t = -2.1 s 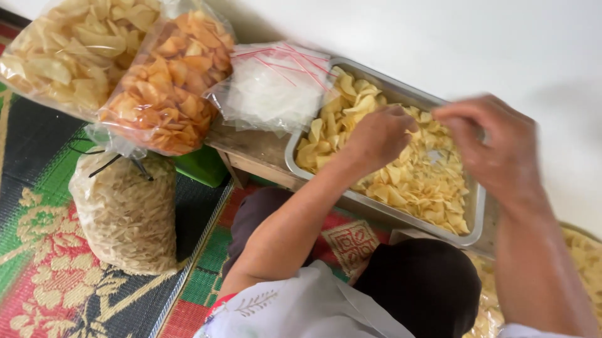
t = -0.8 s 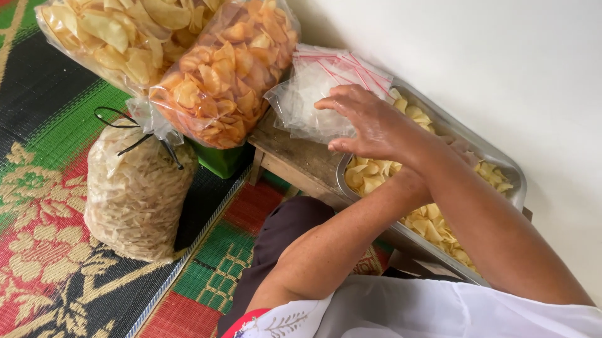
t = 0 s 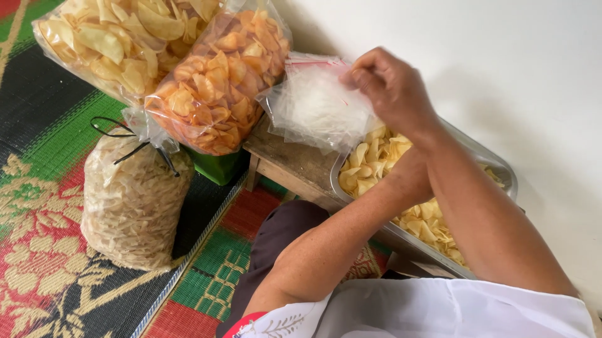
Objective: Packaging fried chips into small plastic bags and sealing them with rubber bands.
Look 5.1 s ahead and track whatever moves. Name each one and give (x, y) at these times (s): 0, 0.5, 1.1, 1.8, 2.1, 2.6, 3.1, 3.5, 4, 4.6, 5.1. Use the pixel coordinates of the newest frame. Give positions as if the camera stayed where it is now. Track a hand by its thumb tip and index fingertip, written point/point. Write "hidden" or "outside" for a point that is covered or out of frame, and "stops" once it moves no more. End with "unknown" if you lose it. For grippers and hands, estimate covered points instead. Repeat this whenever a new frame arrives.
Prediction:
small clear zip bag with red strip: (325, 94) (468, 66) (474, 181) (512, 191) (497, 166) (493, 167) (490, 168) (488, 170) (493, 182) (474, 243) (459, 236)
left hand: (444, 162)/(439, 164) (438, 139)/(451, 139) (439, 182)/(455, 170) (450, 170)/(459, 155) (471, 195)/(465, 187) (459, 187)/(449, 184) (461, 193)/(445, 190) (454, 191)/(443, 194) (452, 159)/(446, 165) (463, 209)/(475, 192) (452, 221)/(457, 203)
right hand: (356, 74)/(355, 77) (511, 54)/(506, 53) (507, 182)/(499, 171) (534, 190)/(530, 190) (473, 187)/(478, 187) (458, 196)/(476, 175) (472, 196)/(486, 174) (476, 194)/(467, 192) (482, 206)/(476, 207) (480, 221)/(469, 223) (462, 222)/(457, 220)

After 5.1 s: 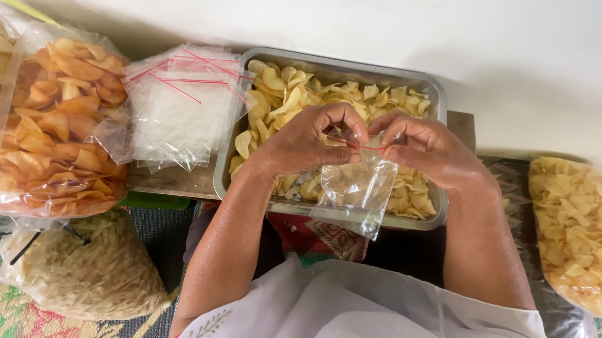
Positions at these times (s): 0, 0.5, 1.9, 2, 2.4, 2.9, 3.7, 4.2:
small clear zip bag with red strip: (357, 186) (362, 196) (372, 204) (370, 209) (370, 220) (361, 185) (381, 137) (368, 131)
left hand: (365, 162)/(365, 137) (367, 147)/(365, 149) (352, 184)/(363, 168) (350, 185)/(366, 176) (356, 208)/(358, 206) (355, 173)/(363, 163) (378, 147)/(371, 134) (358, 139)/(352, 128)
right hand: (386, 152)/(382, 151) (392, 153)/(384, 143) (411, 183)/(398, 185) (413, 189)/(395, 192) (406, 197)/(385, 191) (392, 198)/(372, 172) (399, 133)/(399, 128) (389, 127)/(390, 123)

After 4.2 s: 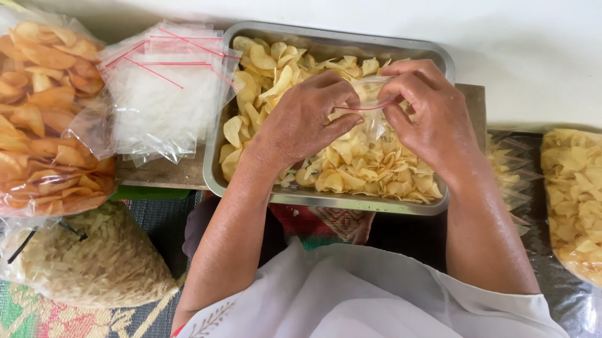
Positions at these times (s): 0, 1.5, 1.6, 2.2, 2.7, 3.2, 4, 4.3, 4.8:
small clear zip bag with red strip: (365, 111) (345, 64) (349, 63) (367, 82) (372, 94) (372, 92) (350, 61) (356, 68) (357, 72)
curled yellow fried chip: hidden (395, 103) (394, 104) (412, 87) (382, 94) (374, 92) hidden hidden hidden
left hand: (353, 120)/(347, 109) (333, 78)/(325, 74) (333, 79)/(326, 78) (344, 95)/(345, 90) (348, 107)/(351, 100) (353, 112)/(353, 100) (330, 76)/(320, 76) (330, 82)/(328, 79) (332, 82)/(330, 78)
right hand: (388, 105)/(389, 101) (408, 114)/(399, 94) (409, 113)/(399, 93) (436, 94)/(446, 71) (400, 107)/(402, 89) (392, 93)/(383, 85) (387, 83)/(376, 68) (380, 100)/(384, 90) (401, 107)/(394, 99)

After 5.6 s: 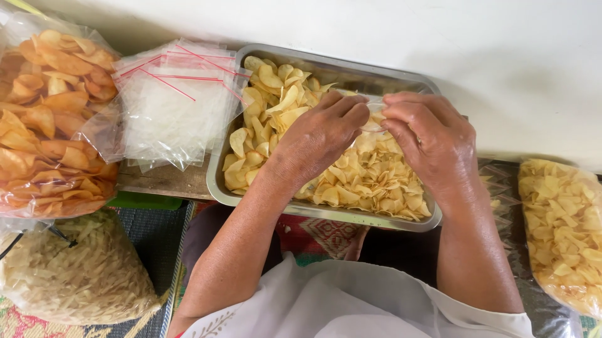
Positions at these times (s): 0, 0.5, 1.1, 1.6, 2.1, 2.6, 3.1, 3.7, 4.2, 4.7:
small clear zip bag with red strip: (373, 118) (373, 116) (330, 73) (324, 67) (317, 61) (323, 64) (354, 82) (374, 110) (374, 113) (377, 117)
large pale yellow fried chip: hidden hidden hidden hidden (314, 126) (320, 126) (394, 107) (380, 115) (378, 114) (379, 118)
left hand: (353, 129)/(359, 117) (355, 133)/(361, 113) (316, 90)/(305, 85) (313, 82)/(300, 81) (304, 82)/(293, 76) (310, 84)/(299, 76) (334, 90)/(328, 87) (348, 124)/(347, 114) (345, 130)/(351, 96) (357, 123)/(356, 121)
right hand: (384, 121)/(389, 110) (393, 113)/(371, 116) (313, 170)/(307, 144) (344, 138)/(335, 126) (337, 149)/(319, 144) (333, 142)/(324, 121) (421, 97)/(426, 86) (407, 108)/(407, 105) (406, 113)/(401, 107) (395, 111)/(394, 108)

